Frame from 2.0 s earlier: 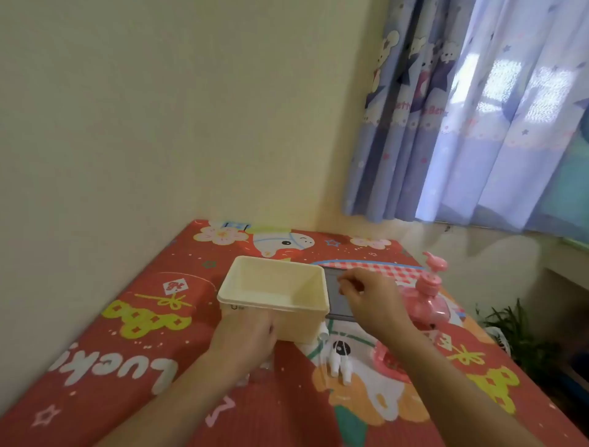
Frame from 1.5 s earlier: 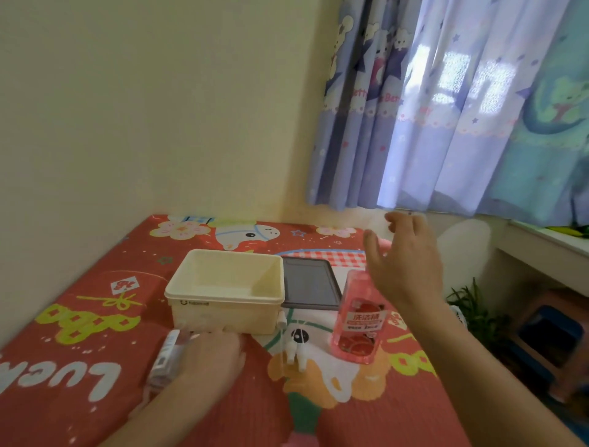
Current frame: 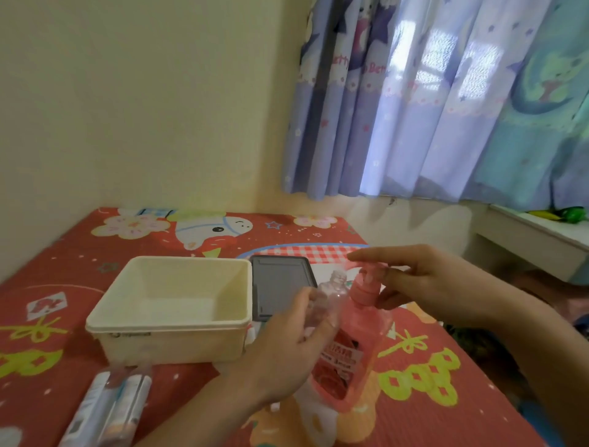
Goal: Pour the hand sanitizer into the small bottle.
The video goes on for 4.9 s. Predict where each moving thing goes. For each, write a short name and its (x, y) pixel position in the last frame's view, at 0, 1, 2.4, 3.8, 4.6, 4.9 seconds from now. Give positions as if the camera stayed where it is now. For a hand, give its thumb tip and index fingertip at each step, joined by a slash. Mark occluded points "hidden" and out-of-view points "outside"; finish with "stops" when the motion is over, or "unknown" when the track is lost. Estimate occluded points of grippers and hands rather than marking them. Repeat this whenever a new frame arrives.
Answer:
pink pump bottle: (352, 343) (350, 340) (340, 347) stops
small clear bottle: (326, 302) (324, 289) (316, 294) stops
left hand: (337, 311)/(335, 299) (342, 297)/(336, 271) (342, 303)/(328, 276) stops
right hand: (370, 263)/(344, 253) (349, 227)/(353, 266) (334, 242)/(346, 275) (325, 237)/(341, 279) (333, 244)/(346, 272) (344, 251)/(350, 271)

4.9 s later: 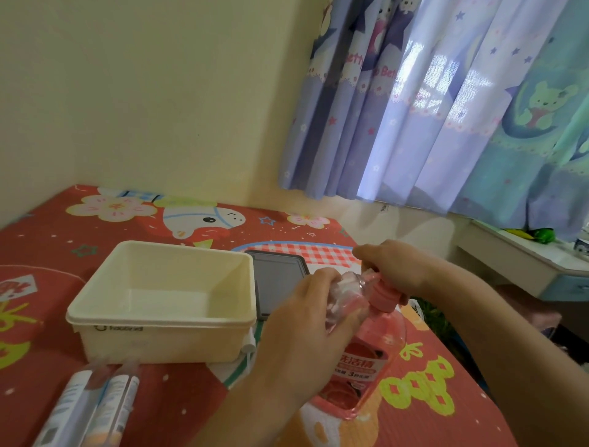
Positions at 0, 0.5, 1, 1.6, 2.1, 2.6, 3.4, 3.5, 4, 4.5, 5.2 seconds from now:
left hand: (374, 306)/(350, 280) (371, 306)/(348, 276) (377, 308)/(352, 271) (378, 307)/(352, 269) (376, 307)/(352, 271) (376, 306)/(354, 268) (378, 307)/(355, 271) (377, 307)/(355, 269) (378, 307)/(357, 274) (377, 304)/(355, 282) (377, 305)/(359, 284)
right hand: (362, 252)/(371, 273) (365, 254)/(369, 274) (360, 250)/(365, 273) (350, 237)/(362, 272) (347, 232)/(362, 271) (349, 235)/(360, 275) (348, 232)/(361, 269) (349, 234)/(362, 271) (355, 235)/(370, 270) (351, 239)/(361, 274) (358, 248)/(360, 272)

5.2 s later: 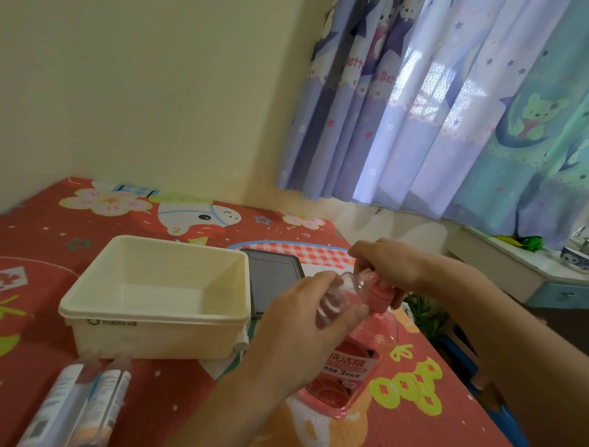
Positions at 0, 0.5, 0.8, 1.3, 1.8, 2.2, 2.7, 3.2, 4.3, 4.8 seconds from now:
right hand: (354, 249)/(355, 273) (350, 243)/(358, 275) (355, 249)/(365, 274) (353, 243)/(362, 271) (349, 244)/(363, 276) (353, 244)/(362, 273) (350, 243)/(360, 277) (348, 237)/(359, 277) (346, 241)/(358, 275) (359, 252)/(367, 273)

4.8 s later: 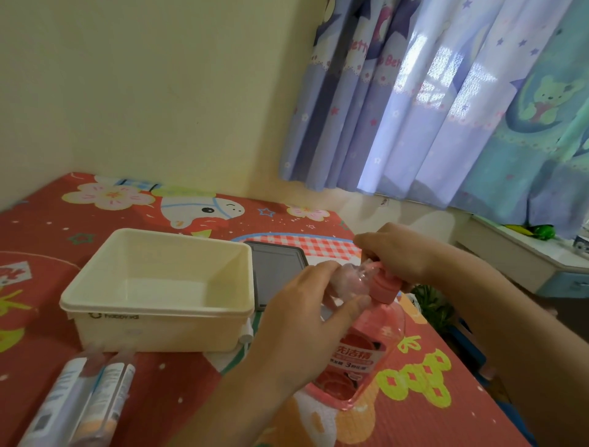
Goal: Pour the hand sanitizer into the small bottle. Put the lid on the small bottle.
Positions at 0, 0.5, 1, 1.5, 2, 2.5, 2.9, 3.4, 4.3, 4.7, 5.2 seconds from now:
pink pump bottle: (363, 344) (362, 344) (362, 343) (364, 344) (364, 343) (365, 342) (365, 343) (361, 340) (379, 324) (353, 332) (353, 332)
small clear bottle: (345, 286) (344, 288) (343, 288) (347, 287) (348, 287) (349, 287) (349, 287) (332, 282) (275, 277) (236, 275) (229, 282)
left hand: (375, 293)/(359, 278) (374, 294)/(355, 282) (379, 295)/(358, 277) (378, 295)/(358, 278) (385, 296)/(359, 279) (385, 296)/(359, 278) (386, 295)/(359, 276) (360, 284)/(340, 270) (298, 283)/(282, 270) (259, 280)/(244, 264) (252, 287)/(236, 273)
right hand: (364, 242)/(373, 263) (366, 241)/(372, 263) (355, 237)/(365, 268) (359, 238)/(366, 268) (361, 236)/(368, 266) (363, 234)/(367, 267) (366, 238)/(371, 267) (378, 210)/(372, 260) (395, 283)/(390, 264) (375, 280)/(378, 209) (275, 356)/(274, 351)

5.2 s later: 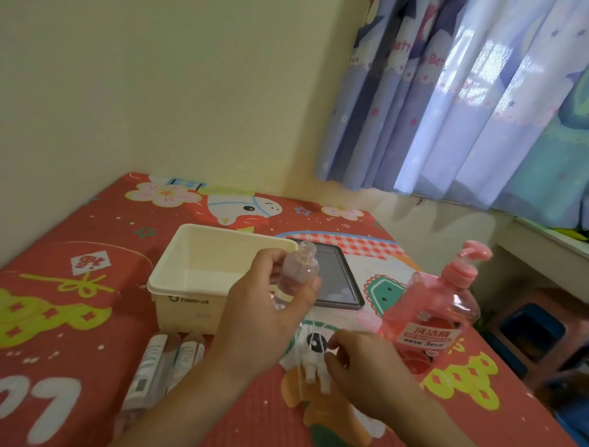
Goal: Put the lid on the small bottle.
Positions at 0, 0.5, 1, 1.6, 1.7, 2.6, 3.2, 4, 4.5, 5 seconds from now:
small clear bottle: (297, 274) (299, 278) (291, 275) (299, 288) (302, 290) (310, 297) (309, 297) (309, 295) (306, 290) (307, 296)
white spray cap with tube: (324, 377) (328, 380) (404, 267) (400, 225) (397, 228) (339, 258) hidden hidden (329, 261) (326, 266)
left hand: (319, 279)/(303, 266) (321, 284)/(305, 269) (312, 283)/(297, 271) (321, 292)/(304, 271) (326, 294)/(307, 270) (337, 300)/(322, 275) (338, 302)/(321, 277) (339, 304)/(321, 270) (337, 301)/(318, 270) (337, 305)/(315, 274)
right hand: (327, 346)/(325, 341) (327, 359)/(334, 374) (392, 268)/(388, 256) (390, 229)/(374, 224) (381, 233)/(364, 227) (311, 261)/(345, 268) (292, 245)/(352, 271) (299, 254)/(351, 285) (311, 269)/(327, 268) (312, 271)/(314, 271)

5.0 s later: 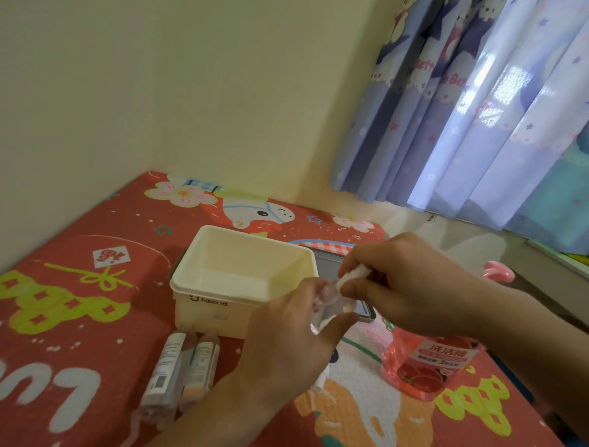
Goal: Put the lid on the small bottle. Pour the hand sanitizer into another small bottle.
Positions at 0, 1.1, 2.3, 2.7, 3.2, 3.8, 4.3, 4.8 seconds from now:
pink pump bottle: (438, 347) (438, 347) (438, 347) (438, 347) (438, 347) (449, 344) (450, 345) (431, 380)
small clear bottle: (331, 305) (300, 332) (287, 359) stops
white spray cap with tube: (354, 277) (320, 292) (297, 334) stops
small bottle with white and orange label: (201, 370) (201, 370) (233, 354) (240, 354) (318, 318) (380, 307) (440, 306) (413, 321)
left hand: (364, 316)/(339, 284) (229, 302)/(231, 312) (237, 371)/(234, 339) (259, 370)/(239, 340) (327, 345)/(333, 323) (403, 323)/(382, 323) (455, 327)/(450, 317) (433, 345)/(416, 342)
right hand: (339, 281)/(339, 281) (300, 295)/(316, 298) (333, 292)/(337, 315) (358, 325)/(353, 337) (419, 309)/(414, 317) (498, 274)/(471, 257) (490, 268)/(474, 264) (468, 280)/(455, 281)

